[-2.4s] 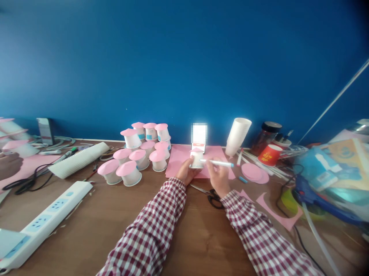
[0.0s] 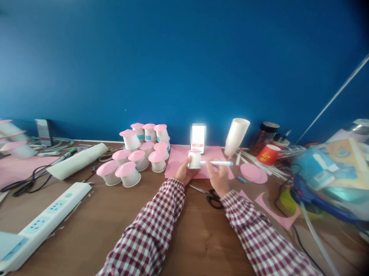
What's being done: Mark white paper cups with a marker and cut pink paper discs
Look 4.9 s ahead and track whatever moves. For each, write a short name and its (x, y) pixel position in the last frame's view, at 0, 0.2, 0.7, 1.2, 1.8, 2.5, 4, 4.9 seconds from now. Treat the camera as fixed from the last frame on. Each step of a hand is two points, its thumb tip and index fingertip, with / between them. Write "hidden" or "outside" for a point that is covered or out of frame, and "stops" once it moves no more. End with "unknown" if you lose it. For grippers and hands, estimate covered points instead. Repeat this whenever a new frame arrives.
white marker with blue end: (218, 163) (218, 163) (219, 163) (220, 162) (220, 162) (210, 163) (211, 165) (210, 168)
right hand: (208, 162)/(207, 162) (208, 162)/(207, 163) (210, 161)/(209, 163) (210, 160)/(210, 162) (210, 161)/(209, 162) (211, 165)/(211, 151) (209, 163)/(205, 156) (204, 165)/(204, 158)

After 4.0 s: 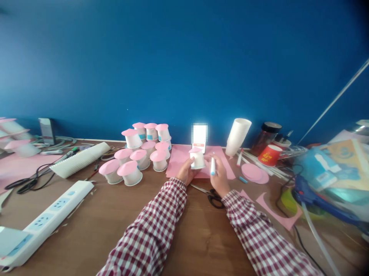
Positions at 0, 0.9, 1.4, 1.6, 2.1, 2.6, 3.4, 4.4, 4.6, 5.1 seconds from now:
white paper cup with pink disc: (197, 159) (196, 159) (198, 159) (198, 158) (192, 158) (163, 173) (146, 173) stops
left hand: (194, 157)/(200, 155) (192, 157)/(197, 155) (199, 162)/(198, 157) (200, 162)/(196, 156) (196, 164)/(186, 155) (169, 178)/(157, 169) (152, 187)/(142, 183) (165, 190)/(165, 183) (175, 194)/(177, 187) (189, 176)/(192, 172)

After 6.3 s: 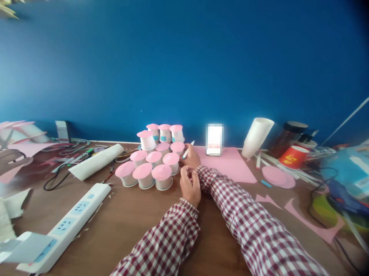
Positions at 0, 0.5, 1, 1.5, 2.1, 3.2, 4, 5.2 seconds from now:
white marker with blue end: (188, 150) (219, 158) (241, 171) (240, 173) (236, 176) (248, 182) (238, 190) (242, 184)
white paper cup with pink disc: (178, 150) (203, 156) (222, 166) (215, 166) (213, 164) (211, 165) (212, 168) (211, 169)
left hand: (194, 171)/(193, 168) (192, 170)/(190, 166) (203, 166)/(221, 164) (205, 168)/(213, 167) (209, 171)/(211, 167) (206, 170)/(208, 168) (207, 170)/(213, 168) (206, 168)/(212, 169)
right hand: (181, 157)/(184, 144) (207, 164)/(211, 147) (227, 174)/(232, 158) (228, 175)/(232, 160) (225, 178)/(228, 164) (240, 178)/(232, 172) (229, 187)/(225, 173) (231, 182)/(227, 182)

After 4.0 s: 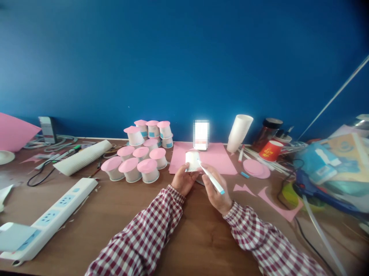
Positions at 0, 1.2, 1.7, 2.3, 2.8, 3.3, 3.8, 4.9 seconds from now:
right hand: (205, 177)/(202, 165) (207, 173)/(205, 173) (206, 174)/(204, 173) (205, 175)/(203, 173) (205, 175)/(203, 172) (205, 174)/(204, 173) stops

